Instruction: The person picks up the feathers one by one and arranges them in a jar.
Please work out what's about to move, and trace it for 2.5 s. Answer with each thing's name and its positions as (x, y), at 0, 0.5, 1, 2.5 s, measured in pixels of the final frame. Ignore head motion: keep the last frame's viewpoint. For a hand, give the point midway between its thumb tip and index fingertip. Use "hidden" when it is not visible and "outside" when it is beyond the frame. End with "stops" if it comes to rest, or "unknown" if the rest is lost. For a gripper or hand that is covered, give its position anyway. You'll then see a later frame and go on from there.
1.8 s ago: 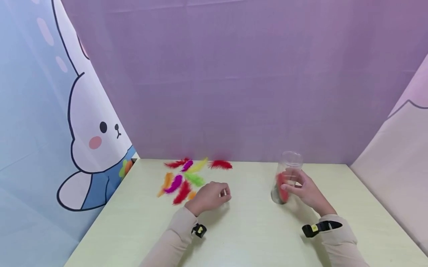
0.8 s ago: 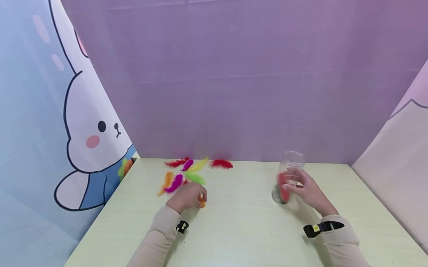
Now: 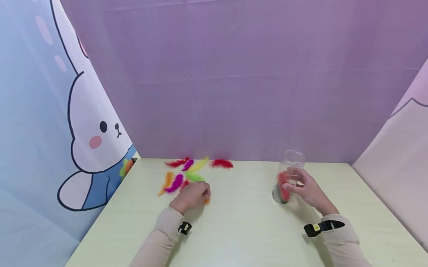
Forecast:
orange feather: (207, 201) (206, 202) (209, 199) (233, 178)
left hand: (206, 197) (208, 202) (208, 196) (222, 173)

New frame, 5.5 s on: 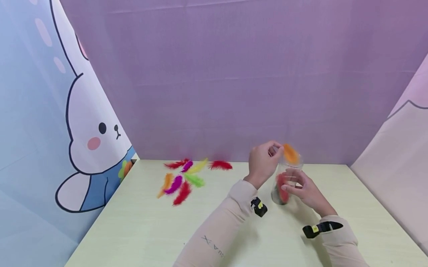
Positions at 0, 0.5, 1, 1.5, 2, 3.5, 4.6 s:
orange feather: (291, 154) (290, 159) (288, 160) (288, 162) (284, 193) stops
left hand: (282, 148) (284, 154) (284, 155) (285, 156) (281, 156) (191, 182) (169, 207)

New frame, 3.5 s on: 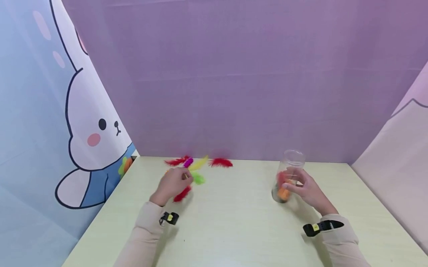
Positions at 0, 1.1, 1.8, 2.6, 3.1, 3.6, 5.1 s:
red feather: (182, 194) (182, 189) (188, 176) (197, 177) (200, 176) (203, 172) (229, 163)
left hand: (192, 180) (170, 204) (174, 187) (185, 176) (188, 175) (191, 174) (217, 165)

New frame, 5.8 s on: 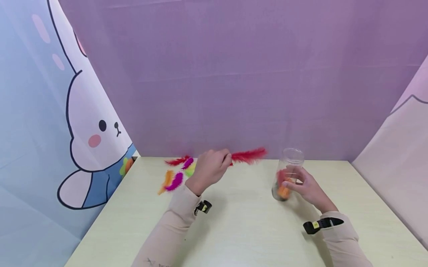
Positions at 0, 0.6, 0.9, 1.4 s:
red feather: (249, 156) (270, 150) (279, 148) (285, 149)
left hand: (228, 160) (244, 149) (256, 146) (268, 145)

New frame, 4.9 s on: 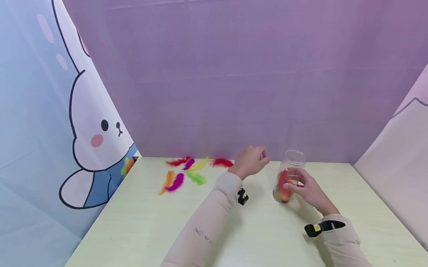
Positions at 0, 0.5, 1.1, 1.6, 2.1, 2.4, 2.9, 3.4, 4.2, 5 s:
green feather: (196, 177) (196, 177) (196, 177) (196, 177) (196, 177) (196, 177) (196, 177) (213, 177) (217, 164) (222, 164)
left hand: (265, 159) (239, 170) (211, 175) (199, 180) (200, 182) (199, 182) (198, 176) (198, 185) (207, 169) (213, 166)

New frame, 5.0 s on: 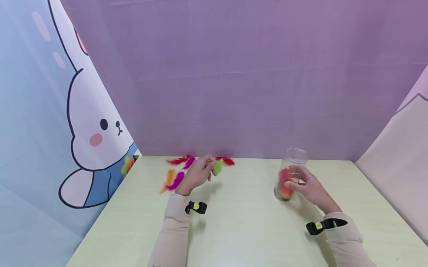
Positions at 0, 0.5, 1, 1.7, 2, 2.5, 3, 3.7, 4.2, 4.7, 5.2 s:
green feather: (218, 167) (226, 169) (232, 170) (252, 161) (262, 155) (280, 146) (292, 147) (296, 153) (292, 173) stops
left hand: (214, 165) (220, 164) (226, 162) (249, 152) (259, 146) (275, 136) (285, 138) (292, 145) (289, 144) (280, 150) (257, 167)

